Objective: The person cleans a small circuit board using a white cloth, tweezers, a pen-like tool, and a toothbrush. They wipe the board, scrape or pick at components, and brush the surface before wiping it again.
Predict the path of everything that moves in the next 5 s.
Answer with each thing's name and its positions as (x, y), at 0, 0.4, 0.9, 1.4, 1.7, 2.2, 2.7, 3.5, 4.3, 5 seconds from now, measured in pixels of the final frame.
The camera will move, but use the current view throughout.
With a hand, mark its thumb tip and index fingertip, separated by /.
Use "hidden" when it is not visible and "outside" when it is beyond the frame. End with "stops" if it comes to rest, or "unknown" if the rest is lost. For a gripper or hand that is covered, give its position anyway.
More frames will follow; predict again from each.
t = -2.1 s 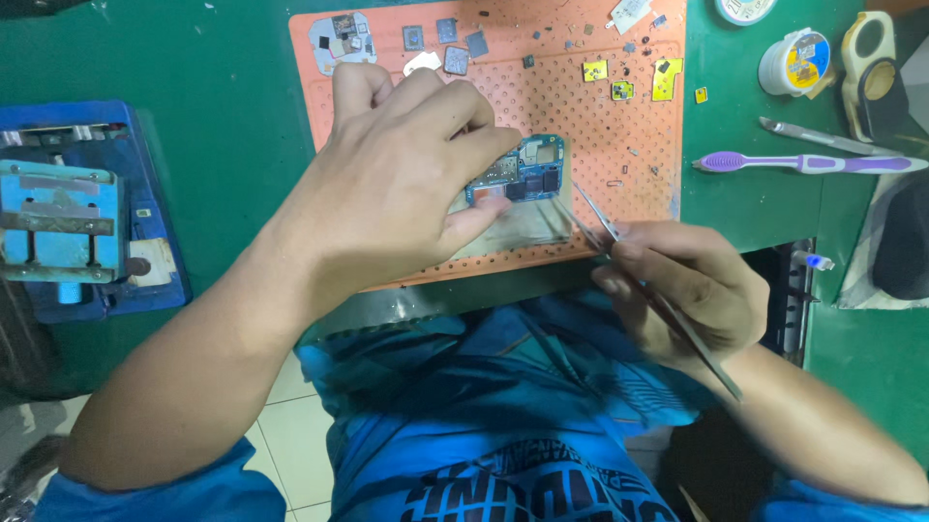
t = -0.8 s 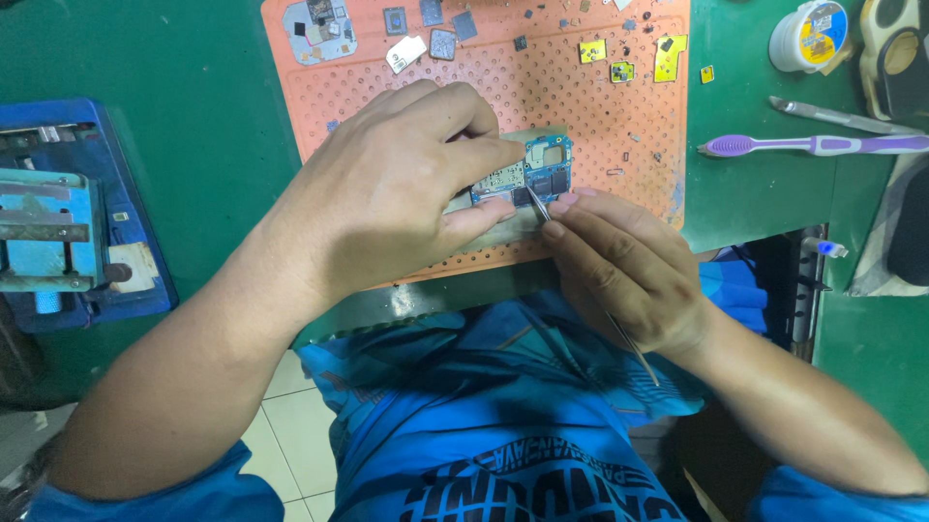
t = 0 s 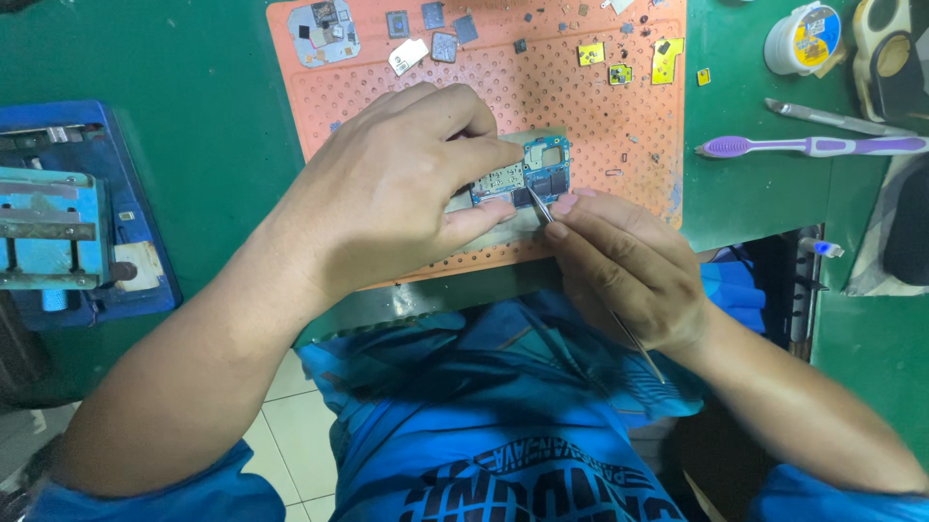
metal tweezers: (594, 283) (588, 280) (599, 280) (597, 278) (606, 282) (606, 281) (603, 301) (588, 298) (665, 350) (844, 185)
left hand: (509, 216)/(512, 164) (507, 218)/(511, 166) (507, 213)/(511, 162) (508, 217)/(512, 166) (508, 217)/(512, 166) (509, 216)/(510, 166) (509, 219)/(509, 169) (511, 222)/(513, 163) (540, 253)/(541, 218) (450, 208)/(488, 148)
right hand: (562, 252)/(553, 231) (559, 247)/(548, 230) (562, 252)/(554, 228) (564, 251)/(549, 226) (558, 249)/(555, 228) (554, 244)/(554, 224) (556, 251)/(554, 227) (549, 245)/(545, 227) (590, 292)/(575, 249) (804, 246)/(815, 219)

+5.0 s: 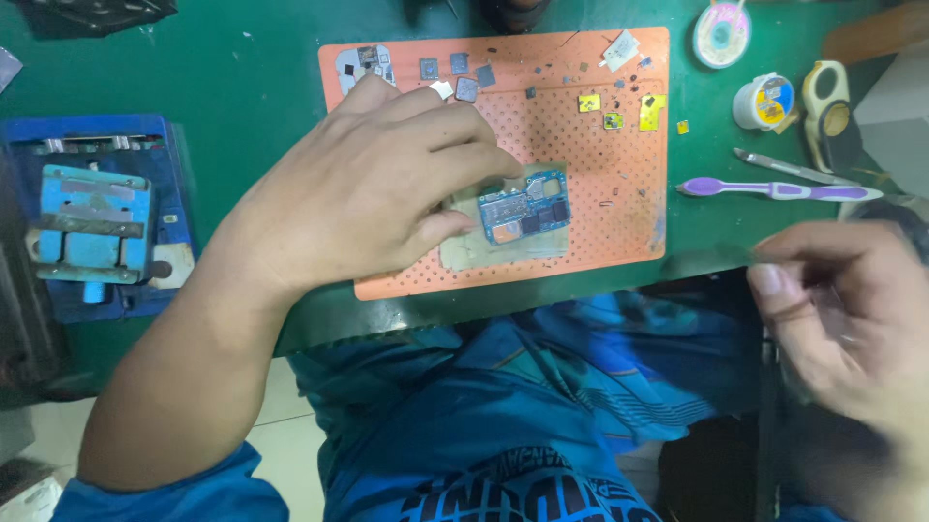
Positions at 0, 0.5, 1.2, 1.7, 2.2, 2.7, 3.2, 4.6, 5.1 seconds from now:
small blue circuit board: (524, 206) (522, 204) (521, 208) (525, 210) (525, 206) (521, 204) (502, 185) (497, 187) (517, 205)
metal tweezers: (775, 213) (835, 162) (790, 168) stops
purple and white toothbrush: (780, 190) (780, 190) (755, 200) (684, 216) (658, 241) (599, 232) (617, 229) (702, 297) (761, 221)
left hand: (465, 225)/(502, 175) (503, 246)/(499, 187) (494, 243)/(504, 183) (496, 249)/(504, 193) (495, 243)/(504, 186) (488, 249)/(514, 182) (490, 239)/(455, 199) (488, 257)/(441, 205) (500, 280)/(500, 177)
right hand: (766, 271)/(775, 248) (837, 183)/(851, 138) (777, 215)/(784, 203) (746, 214)/(712, 201) (737, 250)/(692, 229) (635, 239)/(618, 248) (679, 265)/(642, 232) (737, 330)/(730, 268) (880, 228)/(882, 192)

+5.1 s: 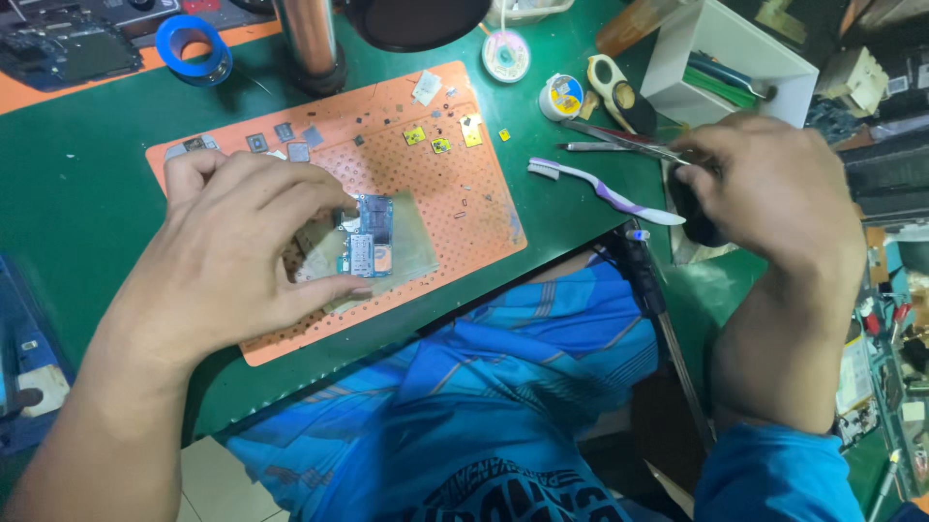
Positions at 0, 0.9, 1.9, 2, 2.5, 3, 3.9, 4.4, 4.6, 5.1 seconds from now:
silver pen-like craft knife: (602, 146) (583, 147) (416, 239) stops
left hand: (371, 306)/(345, 217) (363, 296)/(356, 190) (363, 274)/(347, 206) (364, 268)/(344, 211) (368, 271)/(347, 207) (370, 272)/(350, 207) (357, 274)/(353, 207) (356, 273)/(360, 206) stops
right hand: (689, 173)/(683, 143) (603, 150)/(598, 142) (442, 240)/(429, 222) (433, 243)/(428, 221) (437, 237)/(431, 222) (441, 245)/(432, 221) (430, 241)/(425, 226) stops

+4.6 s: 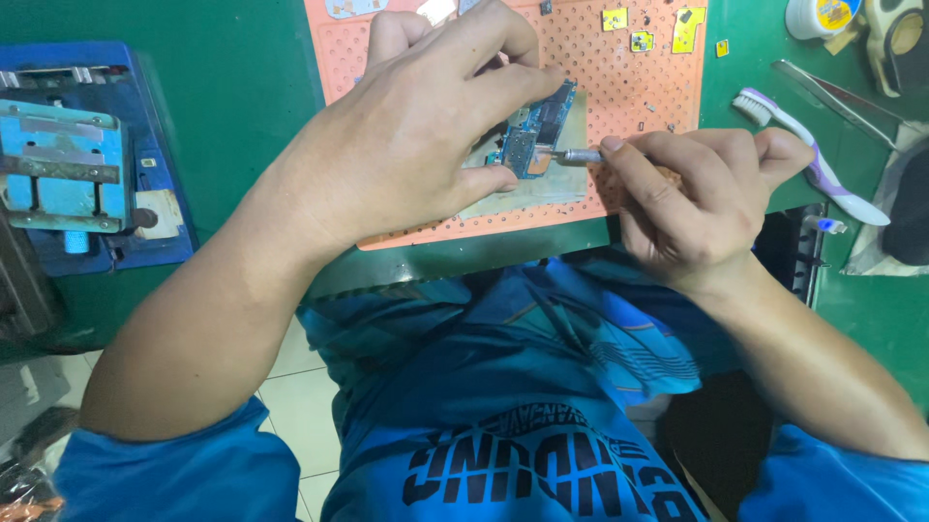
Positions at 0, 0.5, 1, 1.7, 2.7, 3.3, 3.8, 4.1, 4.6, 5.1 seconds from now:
small blue circuit board: (536, 129) (537, 127) (537, 125) (535, 128) (535, 127) (536, 127) (539, 130) (572, 155) (533, 111) (477, 92)
purple and white toothbrush: (813, 158) (813, 158) (813, 158) (813, 158) (813, 158) (813, 158) (813, 158) (813, 158) (813, 158) (632, 210)
silver pen-like craft knife: (592, 155) (591, 155) (582, 163) (592, 156) (587, 160) (589, 164) (612, 172) outside (908, 150) (908, 150)
left hand: (506, 189)/(550, 94) (505, 182)/(555, 88) (508, 180)/(559, 85) (509, 192)/(559, 83) (507, 184)/(560, 90) (508, 189)/(562, 92) (511, 199)/(568, 80) (529, 173)/(553, 182) (523, 99)/(558, 14) (484, 62)/outside
right hand: (607, 165)/(607, 141) (609, 163)/(607, 139) (601, 164)/(594, 149) (605, 166)/(607, 141) (602, 166)/(602, 142) (602, 170)/(602, 146) (645, 190)/(626, 157) outside (827, 180)/(857, 166) (658, 278)/(652, 220)

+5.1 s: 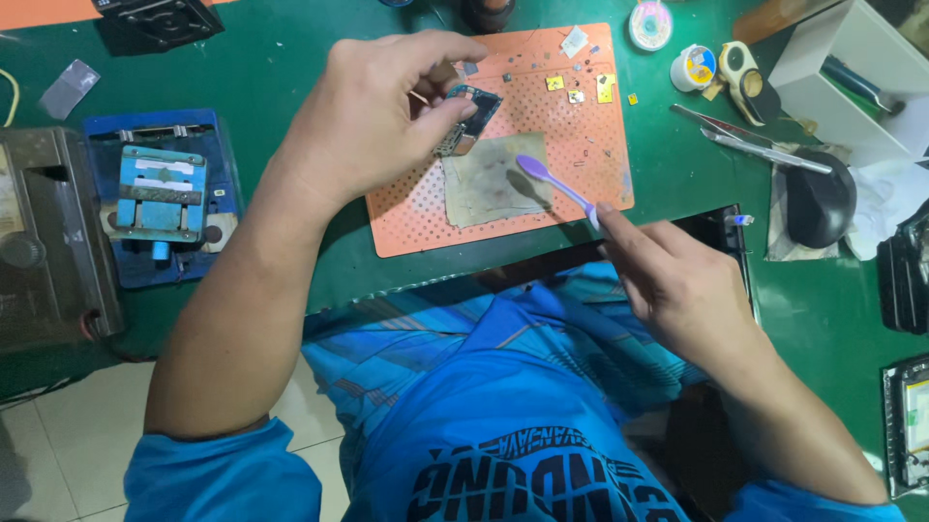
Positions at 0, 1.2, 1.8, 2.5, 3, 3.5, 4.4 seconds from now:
small blue circuit board: (467, 120) (461, 121) (462, 118) (489, 162) (487, 161) (502, 151) (484, 148)
purple and white toothbrush: (586, 207) (512, 271) (482, 376) (550, 218) (541, 249) (739, 182) (724, 153)
left hand: (471, 102)/(481, 56) (459, 105)/(472, 78) (459, 105)/(471, 76) (492, 146)/(494, 126) (486, 142)/(487, 120) (492, 133)/(505, 113) (476, 130)/(493, 108)
right hand: (615, 259)/(601, 210) (543, 313)/(526, 269) (518, 397)/(492, 368) (585, 263)/(559, 223) (571, 291)/(548, 250) (754, 209)/(756, 193) (586, 137)/(593, 138)

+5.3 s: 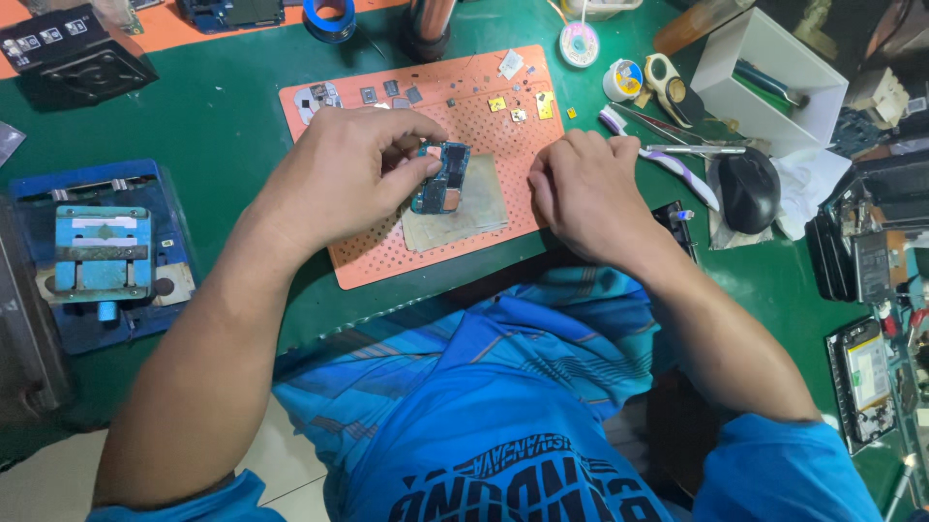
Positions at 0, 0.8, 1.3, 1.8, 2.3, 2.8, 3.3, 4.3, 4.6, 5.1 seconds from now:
small blue circuit board: (440, 177) (450, 181) (465, 166) (489, 158) (530, 213) (600, 99) (692, 58) outside (717, 18) outside
white cloth: (809, 184) (809, 184) (755, 186) (680, 190) (563, 194) (672, 78) (718, 166) (758, 99) (774, 71) (711, 84)
left hand: (428, 160)/(444, 139) (440, 169)/(451, 148) (449, 155)/(449, 135) (462, 159)/(441, 144) (514, 218)/(507, 194) (593, 180)/(615, 51) (669, 137)/outside (689, 111)/outside (705, 128)/outside (694, 68)/outside
right hand: (535, 172)/(544, 175) (605, 150)/(600, 134) (781, 149)/(791, 149) unknown

